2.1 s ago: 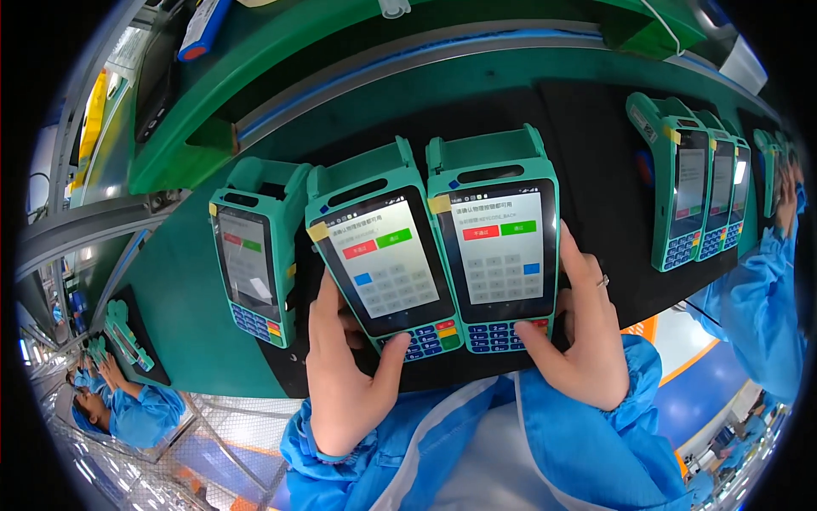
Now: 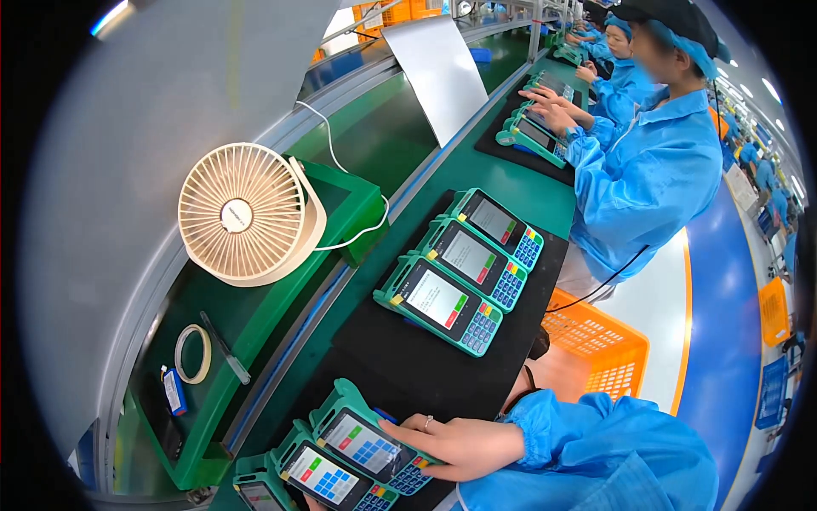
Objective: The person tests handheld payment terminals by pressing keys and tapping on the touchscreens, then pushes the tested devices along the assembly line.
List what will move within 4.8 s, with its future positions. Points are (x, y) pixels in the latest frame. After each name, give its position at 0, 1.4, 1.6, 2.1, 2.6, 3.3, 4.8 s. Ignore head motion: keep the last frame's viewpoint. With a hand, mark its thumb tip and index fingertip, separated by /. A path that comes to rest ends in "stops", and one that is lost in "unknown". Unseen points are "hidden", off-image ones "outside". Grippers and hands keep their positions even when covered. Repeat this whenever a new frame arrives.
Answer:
green payment terminal: (259, 489) (259, 489) (259, 489) (299, 500) (312, 498) stops
right hand: (425, 470)/(384, 419) (419, 485)/(394, 419) (419, 480)/(394, 413) outside/(363, 510) outside/(361, 505) outside outside

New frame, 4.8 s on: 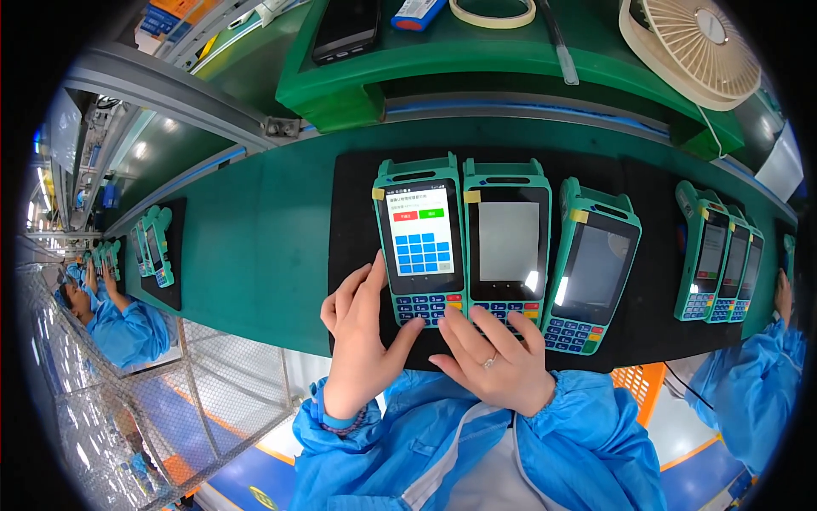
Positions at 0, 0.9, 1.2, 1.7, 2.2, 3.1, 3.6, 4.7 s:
green payment terminal: (138, 249) hidden hidden hidden hidden (185, 265) (177, 268) (195, 269)
green payment terminal: (147, 247) hidden hidden hidden hidden (197, 261) (194, 265) (217, 262)
green payment terminal: (160, 245) (160, 245) (160, 245) (160, 245) (153, 234) (221, 259) (219, 272) (257, 272)
black mat: (162, 255) (162, 255) (162, 255) (163, 245) (163, 242) (235, 269) (230, 273) (272, 271)
left hand: (412, 326)/(383, 260) (492, 333)/(508, 309) (458, 332)/(479, 298) (183, 265)/(181, 249) (175, 262)/(176, 239) (274, 294)/(273, 251) (161, 264)/(166, 268) (183, 264)/(191, 259)
right hand: (438, 358)/(450, 326) (574, 348)/(589, 331) (557, 349)/(577, 327) (433, 334)/(438, 301) (433, 336)/(444, 310) (428, 323)/(443, 287) (444, 339)/(460, 308) (550, 324)/(584, 299)

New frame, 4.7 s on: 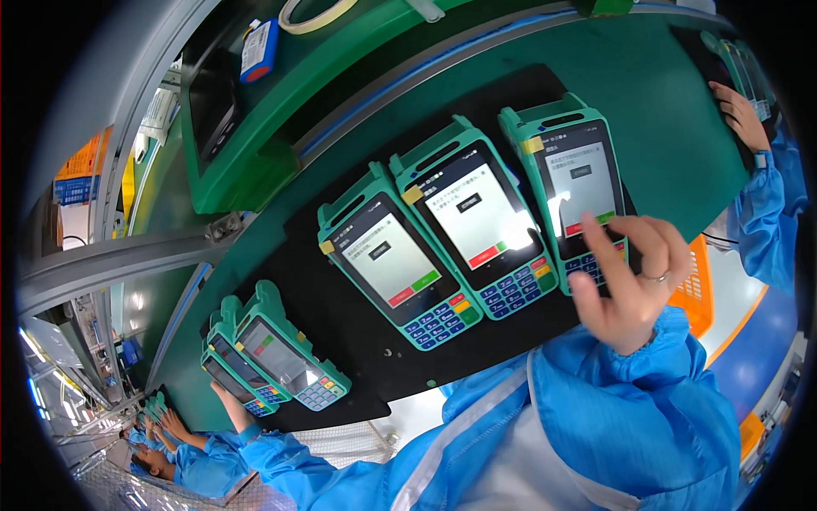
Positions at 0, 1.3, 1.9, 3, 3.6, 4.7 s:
green payment terminal: (234, 379) (303, 315) stops
green payment terminal: (249, 362) (377, 260) (394, 255) (392, 272) stops
green payment terminal: (288, 350) (480, 228) (486, 227) (478, 231) (474, 236) (468, 232)
black mat: (300, 342) (408, 269) stops
left hand: (221, 381)/(225, 372) (401, 364)/(306, 331) (402, 323)/(357, 288) (440, 323)/(360, 291) (407, 351)/(350, 293) (420, 350)/(351, 298)
right hand: (565, 272)/(586, 230) (536, 289)/(533, 213) (535, 286)/(519, 199) (504, 308)/(517, 188) (546, 307)/(517, 201) (499, 310)/(520, 192)

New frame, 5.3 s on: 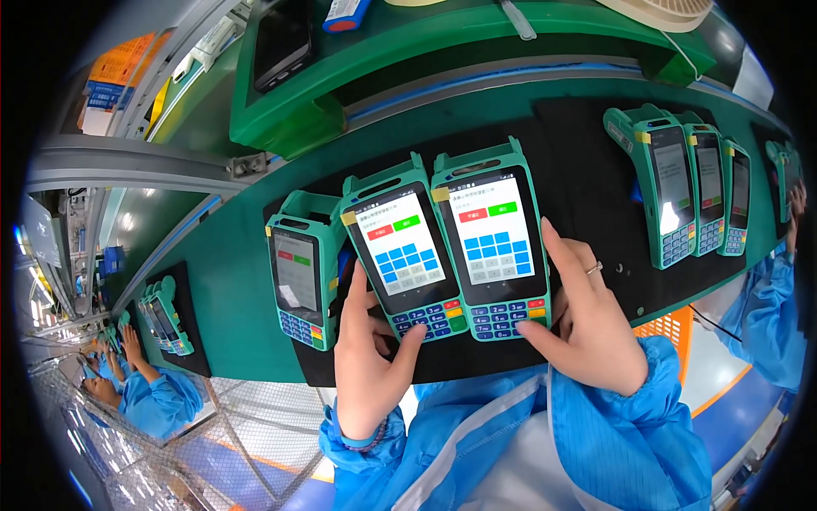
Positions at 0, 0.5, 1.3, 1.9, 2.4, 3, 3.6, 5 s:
green payment terminal: (304, 271) (304, 271) (304, 271) (304, 271) (304, 271) (339, 286) stops
left hand: (413, 336)/(357, 268) (436, 328)/(358, 267) (415, 339)/(361, 271) (428, 328)/(360, 266) (362, 326)/(275, 293) (353, 349)/(323, 309) (353, 361)/(321, 313) (370, 363)/(319, 313)
right hand: (531, 325)/(544, 227) (510, 329)/(547, 227) (513, 335)/(541, 236) (497, 328)/(541, 230) (441, 360)/(424, 328) (396, 377)/(394, 344) (401, 373)/(388, 348) (392, 391)/(390, 355)

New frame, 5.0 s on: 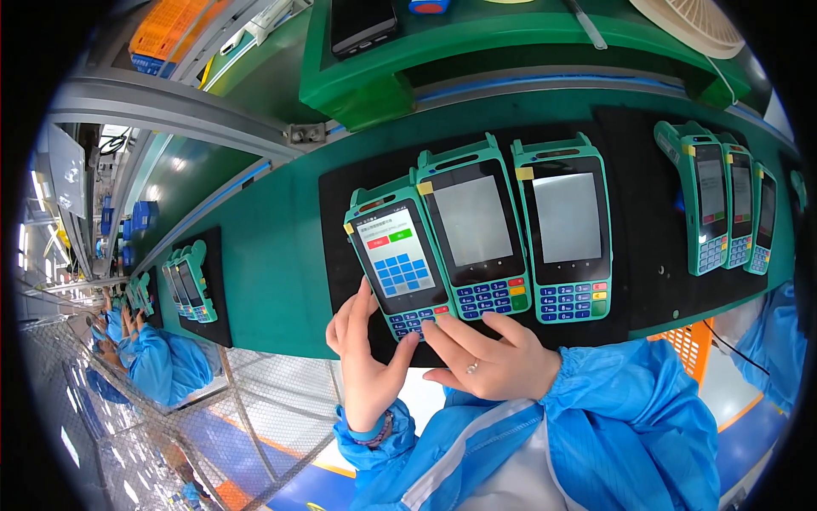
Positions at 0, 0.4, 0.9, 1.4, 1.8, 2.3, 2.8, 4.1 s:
left hand: (412, 342)/(369, 284) (414, 322)/(367, 280) (497, 312)/(499, 287) (472, 330)/(461, 299) (452, 336)/(437, 317) (455, 327)/(440, 309) (481, 300)/(465, 268) (230, 310)/(229, 300)
right hand: (435, 370)/(439, 332) (456, 383)/(458, 355) (573, 318)/(587, 294) (564, 327)/(587, 292) (584, 323)/(596, 293) (594, 315)/(604, 282) (573, 308)/(591, 266) (627, 267)/(645, 234)

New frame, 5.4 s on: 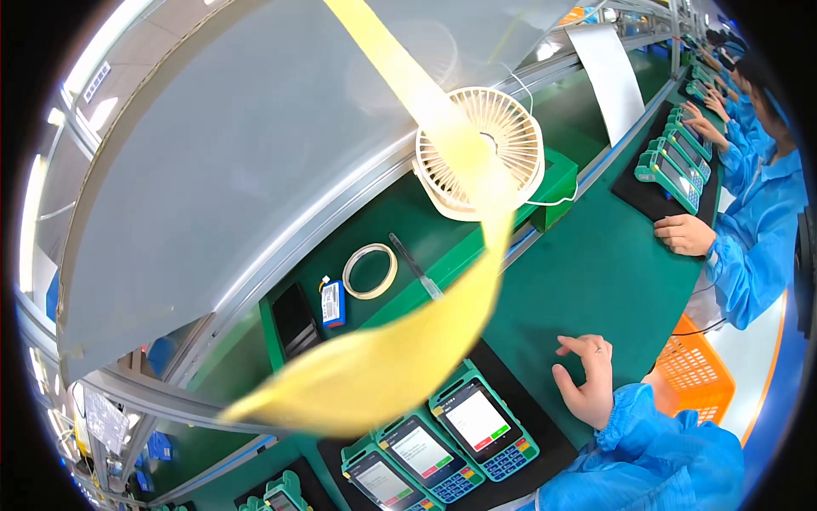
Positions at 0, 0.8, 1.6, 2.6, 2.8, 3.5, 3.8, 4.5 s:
green payment terminal: (383, 483) (475, 415) (559, 340) stops
green payment terminal: (428, 457) (517, 370) (583, 293) stops
green payment terminal: (483, 422) (568, 332) (615, 255) stops
green payment terminal: hidden (301, 496) (372, 483) stops
green payment terminal: hidden (333, 487) (419, 481) (398, 496) (402, 488) (397, 476) (403, 477) (395, 479)
green payment terminal: (288, 496) (368, 466) (454, 447) (471, 443) (473, 438) (458, 443) stops
black mat: (440, 447) (519, 375) (579, 324) stops
black mat: (294, 489) (363, 463) (431, 467) stops
left hand: outside (317, 483)/(304, 493) (447, 505)/(424, 489) (452, 498)/(423, 483) (454, 495)/(419, 478) (475, 478)/(407, 470) (476, 473)/(404, 470) (469, 492)/(406, 474)
right hand: (558, 370)/(561, 342) (635, 346)/(652, 307) (504, 440)/(496, 387) (539, 435)/(512, 388) (542, 434)/(516, 387) (517, 454)/(507, 386) (517, 456)/(507, 384) (534, 451)/(512, 393)

